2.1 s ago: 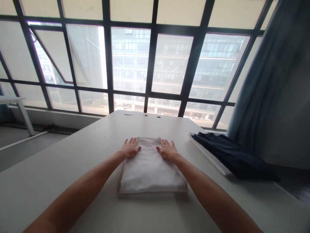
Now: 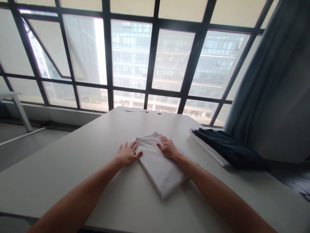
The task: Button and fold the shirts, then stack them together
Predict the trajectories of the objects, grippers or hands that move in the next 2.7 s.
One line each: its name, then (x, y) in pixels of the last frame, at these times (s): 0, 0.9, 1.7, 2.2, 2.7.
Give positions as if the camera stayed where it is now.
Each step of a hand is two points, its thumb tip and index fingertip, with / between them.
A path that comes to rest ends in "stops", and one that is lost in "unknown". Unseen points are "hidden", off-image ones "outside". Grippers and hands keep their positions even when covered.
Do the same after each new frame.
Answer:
folded white shirt: (160, 162) (166, 161) (225, 138) stops
left hand: (143, 152)/(139, 145) (131, 150)/(131, 150) (137, 150)/(137, 152) (155, 143)/(152, 137) (154, 144)/(151, 139)
right hand: (157, 145)/(159, 138) (181, 147)/(184, 149) (230, 115)/(233, 118) (159, 145)/(162, 140) (159, 144)/(162, 140)

